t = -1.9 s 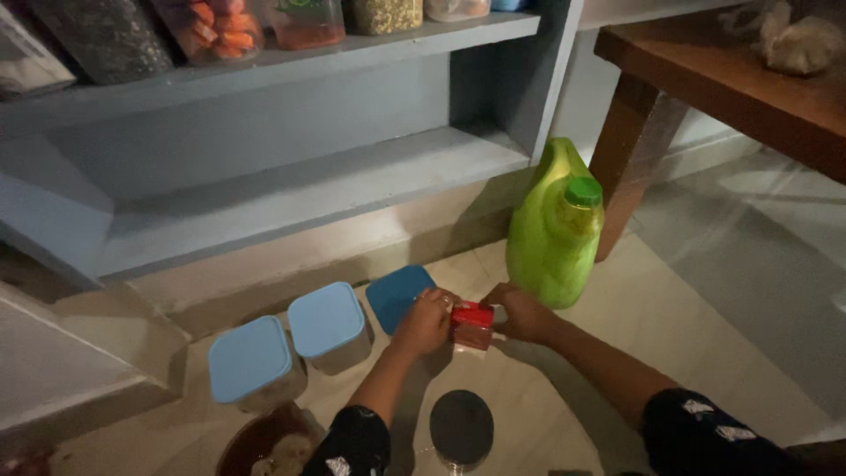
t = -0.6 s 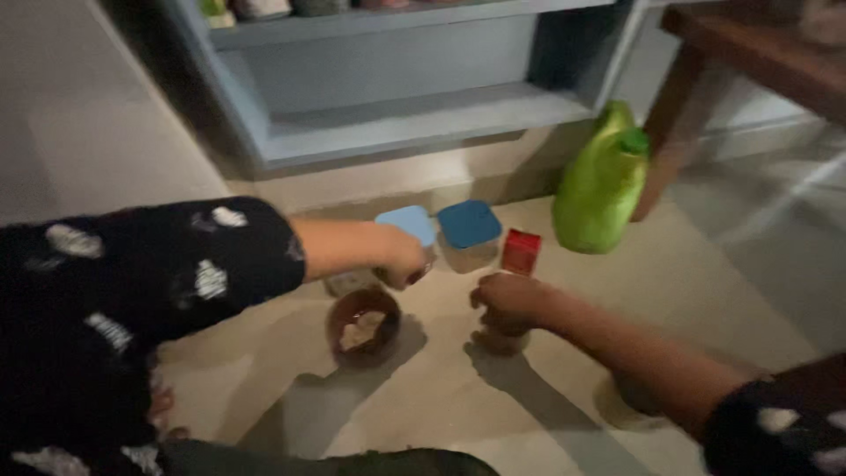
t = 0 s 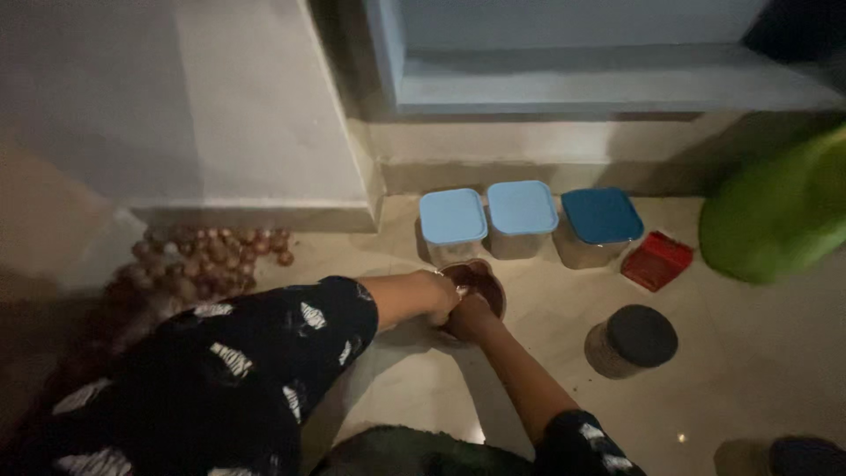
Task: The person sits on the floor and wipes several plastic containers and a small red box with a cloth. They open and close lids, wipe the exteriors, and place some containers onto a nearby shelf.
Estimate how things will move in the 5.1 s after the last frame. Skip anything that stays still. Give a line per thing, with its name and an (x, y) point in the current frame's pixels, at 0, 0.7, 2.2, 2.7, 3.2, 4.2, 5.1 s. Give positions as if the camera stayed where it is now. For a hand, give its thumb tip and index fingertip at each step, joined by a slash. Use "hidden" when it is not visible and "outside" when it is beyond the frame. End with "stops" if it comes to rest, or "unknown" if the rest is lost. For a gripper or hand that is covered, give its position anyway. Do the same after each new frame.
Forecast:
beige cloth: (461, 292) (466, 301) (466, 285) (468, 287) (479, 277) (508, 248) (786, 314)
left hand: (439, 320)/(443, 306) (461, 255)/(475, 271) (460, 271)/(482, 290) (461, 266)/(478, 285) (516, 290)/(476, 231) (510, 231)/(494, 257) (646, 368)/(622, 295)
right hand: (439, 324)/(443, 311) (471, 271)/(470, 280) (471, 272)/(473, 269) (475, 273)/(460, 270) (482, 271)/(467, 263) (536, 213)/(504, 217) (798, 293)/(773, 287)

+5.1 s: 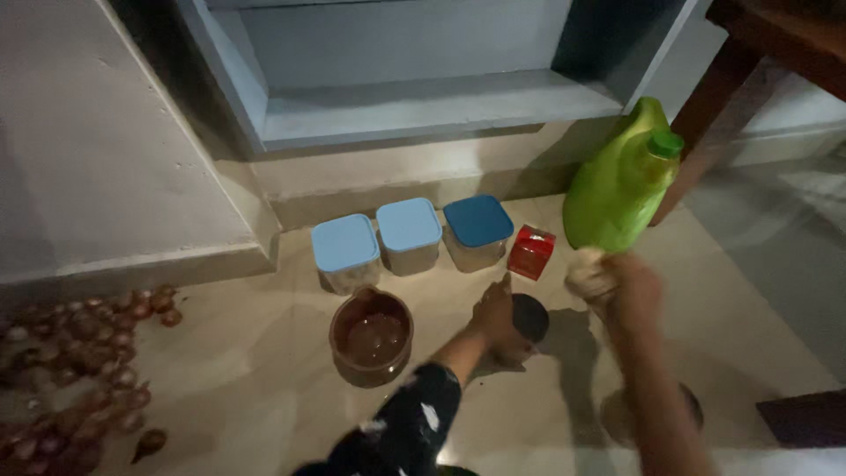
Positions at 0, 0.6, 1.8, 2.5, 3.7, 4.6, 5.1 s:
beige cloth: (590, 275) (518, 280) (578, 367) stops
clear jar of dark and orange sweets: (518, 337) (508, 336) (537, 287) (538, 253) (534, 297) (502, 291) (481, 252)
black lid of the sweets jar: (527, 317) (511, 321) (526, 230) (526, 202) (492, 246) (500, 245) (485, 205)
left hand: (531, 345)/(505, 284) (537, 351)/(502, 290) (555, 260)/(548, 244) (474, 184)/(459, 143) (473, 237)/(497, 216) (524, 268)/(505, 224) (487, 266)/(476, 223)
right hand: (616, 258)/(602, 256) (519, 295)/(529, 298) (570, 304)/(583, 270) (521, 286)/(552, 248) (508, 311)/(557, 276) (481, 324)/(505, 271) (481, 288)/(489, 256)

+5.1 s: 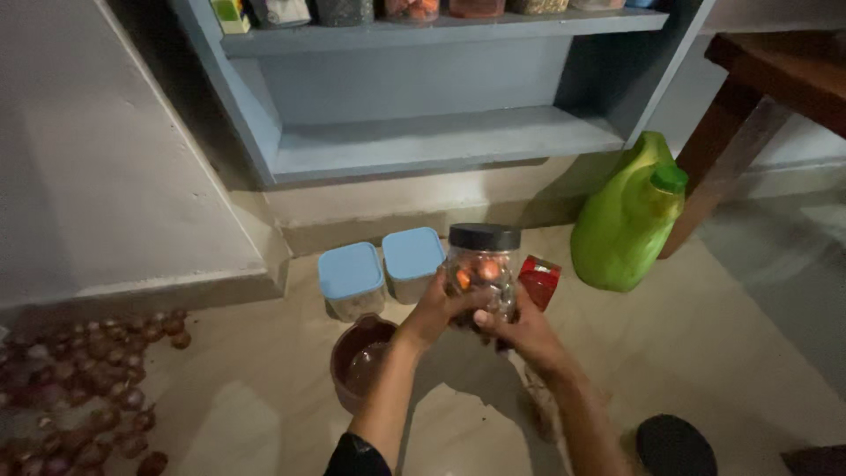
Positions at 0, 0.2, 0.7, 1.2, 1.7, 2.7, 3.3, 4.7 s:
beige cloth: (545, 403) (545, 403) (545, 403) (545, 403) (545, 403) (545, 403) (545, 403) (616, 284)
clear jar of dark and orange sweets: (481, 283) (481, 308) (505, 300) (509, 306) (515, 333) (516, 333) (532, 336) (505, 323)
black lid of the sweets jar: (484, 237) (492, 254) (523, 266) (533, 280) (535, 310) (536, 296) (543, 311) (482, 270)
left hand: (486, 297)/(477, 254) (480, 316)/(484, 280) (527, 325)/(500, 285) (525, 334)/(493, 286) (538, 356)/(507, 302) (528, 349)/(510, 303) (554, 360)/(526, 318) (515, 298)/(505, 281)
right hand: (481, 320)/(490, 286) (534, 275)/(533, 268) (521, 270)/(553, 249) (520, 286)/(543, 259) (537, 308)/(545, 275) (576, 285)/(551, 278) (555, 297)/(547, 284) (607, 267)/(588, 266)

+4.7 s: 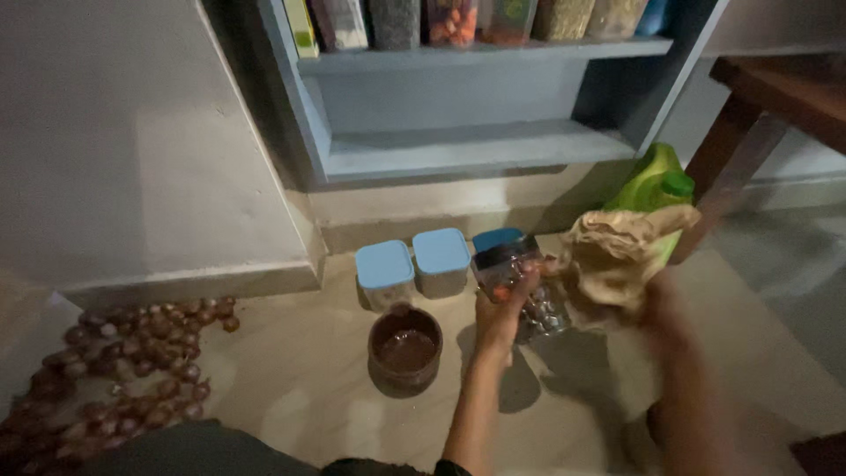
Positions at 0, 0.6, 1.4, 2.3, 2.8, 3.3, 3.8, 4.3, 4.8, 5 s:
beige cloth: (619, 254) (514, 254) (521, 232) (504, 216) (507, 228) (516, 242) (511, 243) (491, 304) (525, 292) (550, 256)
clear jar of dark and orange sweets: (526, 299) (525, 305) (543, 280) (457, 253) (476, 273) (493, 280) (478, 295) (480, 247) (505, 263) (518, 262)
black lid of the sweets jar: (506, 254) hidden hidden (453, 214) (467, 227) (477, 230) (469, 244) (456, 211) (481, 214) (479, 241)
left hand: (535, 275)/(525, 265) (536, 271)/(505, 256) (573, 309)/(536, 271) (480, 247)/(428, 221) (484, 229)/(433, 214) (482, 225)/(471, 217) (494, 255)/(449, 229) (487, 227)/(430, 201) (511, 222)/(459, 187) (493, 204)/(462, 207)
right hand: (615, 257)/(599, 258) (532, 256)/(570, 208) (547, 236)/(549, 230) (482, 240)/(491, 242) (480, 252)/(502, 242) (499, 246)/(495, 240) (510, 245)/(499, 242) (521, 249)/(492, 253) (534, 258)/(511, 246) (524, 278)/(535, 246)

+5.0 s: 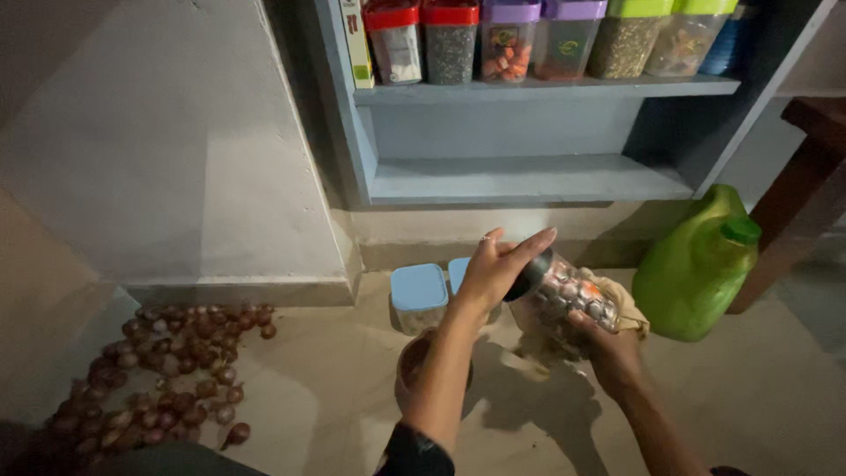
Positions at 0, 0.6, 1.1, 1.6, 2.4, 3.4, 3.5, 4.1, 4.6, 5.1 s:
beige cloth: (611, 301) (573, 386) (579, 384) (572, 382) (593, 379) (709, 337) (749, 350) (736, 343) (753, 165) (669, 250)
clear jar of dark and orange sweets: (568, 299) (581, 323) (597, 313) (609, 304) (601, 312) (508, 342) stops
black lid of the sweets jar: (527, 272) (553, 282) (567, 271) (592, 257) (568, 272) (512, 324) stops
black-lidded jar of yellow grains: outside outside outside outside outside outside outside (696, 371) (671, 241) (596, 270)
left hand: (548, 239)/(511, 236) (588, 261)/(554, 220) (614, 237)/(590, 201) (606, 237)/(622, 218) (597, 297)/(583, 260) outside/(750, 445) outside/(746, 462) (693, 392)/(654, 297) (694, 218)/(663, 129) (664, 286)/(630, 221)
right hand: (576, 317)/(588, 283) (619, 307)/(585, 298) (639, 301)/(600, 289) (661, 295)/(611, 275) (650, 294)/(610, 308) (723, 313)/(719, 319) (762, 329)/(754, 333) (778, 320)/(748, 306) (684, 191)/(710, 203) (639, 168)/(614, 199)

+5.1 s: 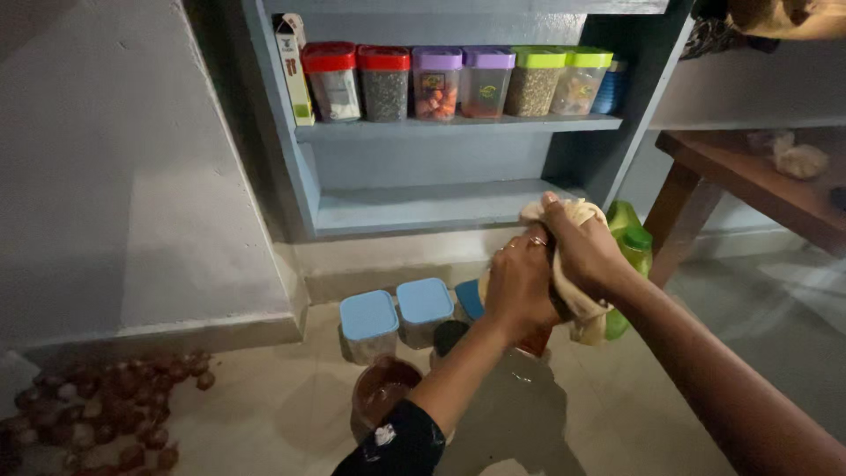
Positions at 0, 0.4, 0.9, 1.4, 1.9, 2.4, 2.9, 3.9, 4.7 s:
beige cloth: (578, 264) (531, 262) (564, 254) (559, 304) (517, 228) (505, 251) (533, 259) (544, 246) (552, 250)
black-lidded jar of yellow grains: (522, 284) (491, 277) (491, 253) (470, 268) (486, 261) (475, 269) (500, 267) (508, 272) (502, 258)
left hand: (578, 295)/(547, 243) (519, 282)/(510, 234) (524, 273)/(489, 212) (501, 288)/(471, 232) (527, 290)/(489, 226) (518, 285)/(494, 225) (531, 280)/(500, 227) (495, 235)/(517, 244) (475, 225)/(497, 236)
right hand: (549, 200)/(534, 225) (512, 225)/(514, 240) (560, 219)/(549, 232) (569, 246)/(576, 242) (509, 216)/(495, 213) (515, 241)/(501, 221) (524, 258)/(529, 225) (543, 222)/(529, 221) (555, 228)/(520, 228)

